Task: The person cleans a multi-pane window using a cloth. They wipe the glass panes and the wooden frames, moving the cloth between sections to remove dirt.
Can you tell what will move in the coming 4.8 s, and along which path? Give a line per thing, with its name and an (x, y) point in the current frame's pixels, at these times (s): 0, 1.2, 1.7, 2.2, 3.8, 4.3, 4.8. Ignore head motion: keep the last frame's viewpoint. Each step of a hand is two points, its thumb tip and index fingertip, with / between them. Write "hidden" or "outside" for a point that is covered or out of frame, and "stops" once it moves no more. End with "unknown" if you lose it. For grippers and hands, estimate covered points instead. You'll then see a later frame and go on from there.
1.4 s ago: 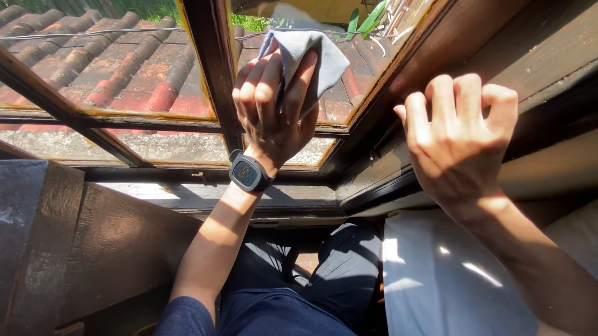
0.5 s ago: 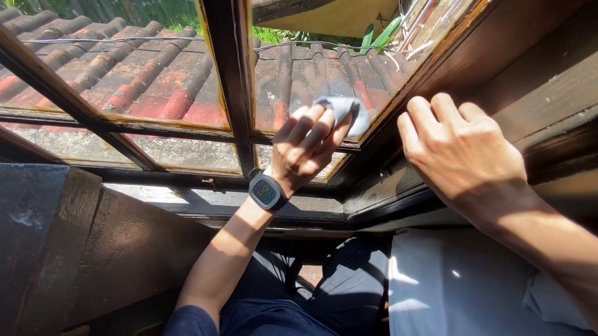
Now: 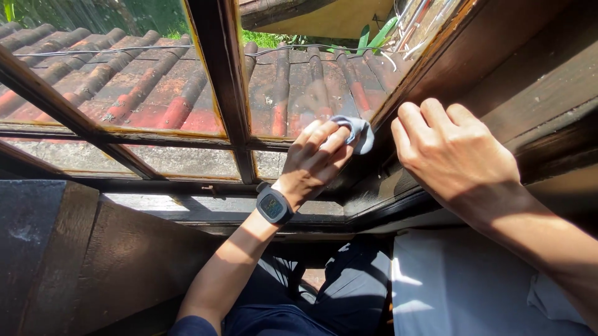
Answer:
light blue cleaning cloth: (355, 133) (346, 130) (360, 130) (364, 124) (321, 61) outside outside
left hand: (349, 140)/(349, 141) (330, 134)/(341, 134) (351, 141)/(356, 138) (354, 131)/(354, 131) (308, 79)/(332, 65) outside unknown
right hand: (419, 122)/(419, 142) (410, 133)/(413, 135) (407, 129)/(410, 131) (416, 117)/(417, 138) (414, 129)/(417, 129) (409, 127)/(414, 118) (431, 114)/(422, 142)

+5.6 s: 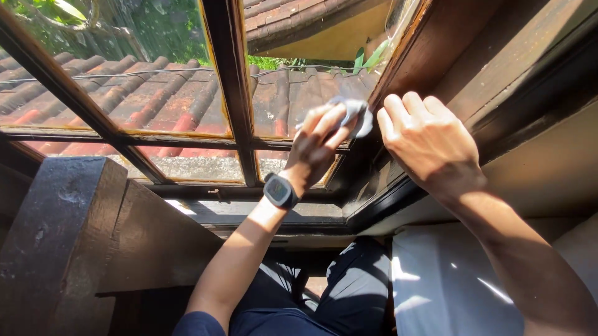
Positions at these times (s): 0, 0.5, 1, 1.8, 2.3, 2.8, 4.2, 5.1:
light blue cleaning cloth: (349, 116) (355, 97) (281, 140) (280, 112) (322, 139) (361, 75) (257, 176) (263, 164)
left hand: (332, 124)/(352, 119) (334, 120)/(357, 106) (285, 151)/(288, 151) (276, 117)/(289, 110) (328, 149)/(334, 145) (336, 101)/(352, 95) (265, 174)/(263, 168) (260, 174)/(265, 164)
right hand: (397, 115)/(399, 127) (388, 116)/(389, 132) (392, 112)/(394, 134) (394, 111)/(397, 136) (391, 107)/(394, 132) (388, 109)/(394, 133) (389, 111)/(393, 138) (389, 122)/(399, 147)

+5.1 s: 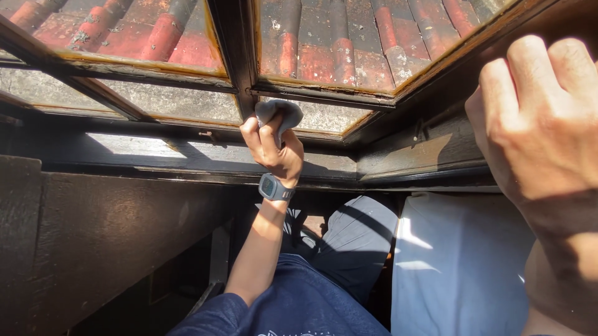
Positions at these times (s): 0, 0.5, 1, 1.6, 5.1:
light blue cleaning cloth: (279, 115) (291, 116) (330, 134) (326, 136) (267, 132)
left hand: (276, 127)/(283, 116) (285, 129)/(297, 121) (330, 141)/(334, 140) (329, 141)/(338, 140) (261, 135)/(271, 133)
right hand: (502, 67)/(513, 115) (495, 61)/(506, 111) (490, 59)/(504, 106) (500, 55)/(505, 105) unknown

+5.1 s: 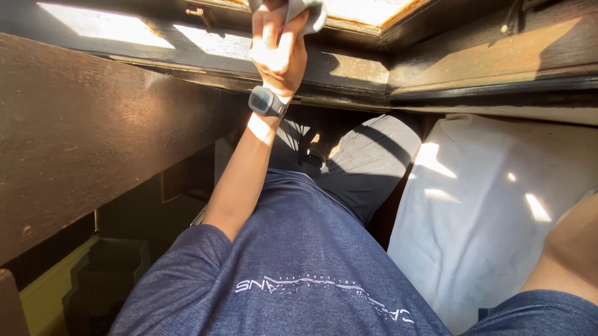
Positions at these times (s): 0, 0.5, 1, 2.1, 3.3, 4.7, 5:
light blue cleaning cloth: (297, 11) (353, 12) outside outside outside outside (407, 6)
left hand: (289, 16)/(303, 13) (365, 23)/outside (287, 6)/outside (329, 4)/(345, 1) outside outside (396, 18)/(411, 1)

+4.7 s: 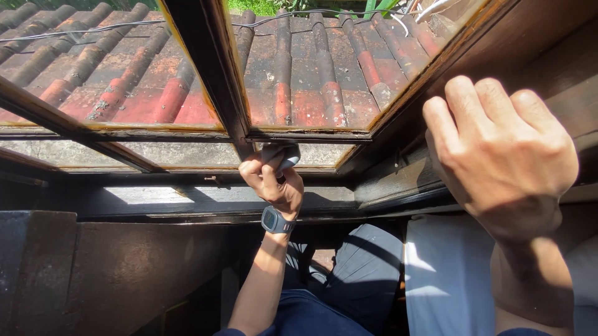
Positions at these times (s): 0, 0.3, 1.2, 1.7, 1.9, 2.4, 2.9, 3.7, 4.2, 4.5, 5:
light blue cleaning cloth: (281, 155) (338, 158) (315, 169) (306, 161) (302, 169) (274, 163) (276, 156) (269, 156) (327, 170) (266, 167) (286, 159)
left hand: (281, 164)/(289, 152) (334, 164)/(338, 156) (316, 168)/(321, 165) (302, 163)/(309, 164) (296, 171)/(301, 174) (266, 166)/(276, 165) (266, 160)/(278, 158) (255, 165)/(272, 157) (322, 168)/(328, 169) (260, 175)/(268, 168) (278, 161)/(285, 163)
right hand: (456, 96)/(455, 133) (452, 92)/(455, 132) (451, 90)/(454, 130) (448, 95)/(452, 132) (447, 98)/(454, 129) (440, 99)/(454, 133) (439, 103)/(453, 132) (445, 97)/(459, 132) stops

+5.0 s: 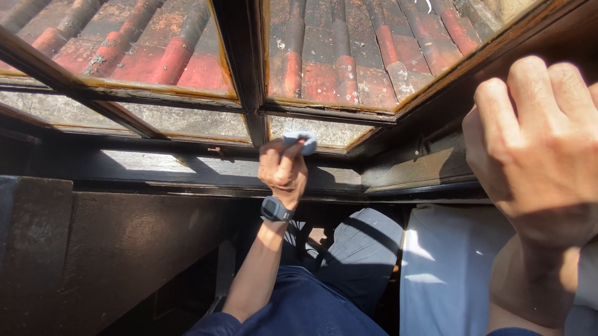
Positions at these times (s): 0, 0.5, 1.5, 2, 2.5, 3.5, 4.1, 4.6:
light blue cleaning cloth: (300, 141) (334, 140) (339, 148) (317, 177) (314, 234) (228, 311) hidden hidden
left hand: (292, 143)/(299, 145) (319, 140)/(329, 143) (336, 158)/(338, 155) (314, 186)/(315, 180) (328, 274)/(318, 249) unknown
right hand: (496, 88)/(506, 129) (482, 91)/(496, 130) (476, 114)/(490, 131) (517, 107)/(534, 124) (318, 243)/(318, 243) (220, 310)/(213, 283) unknown

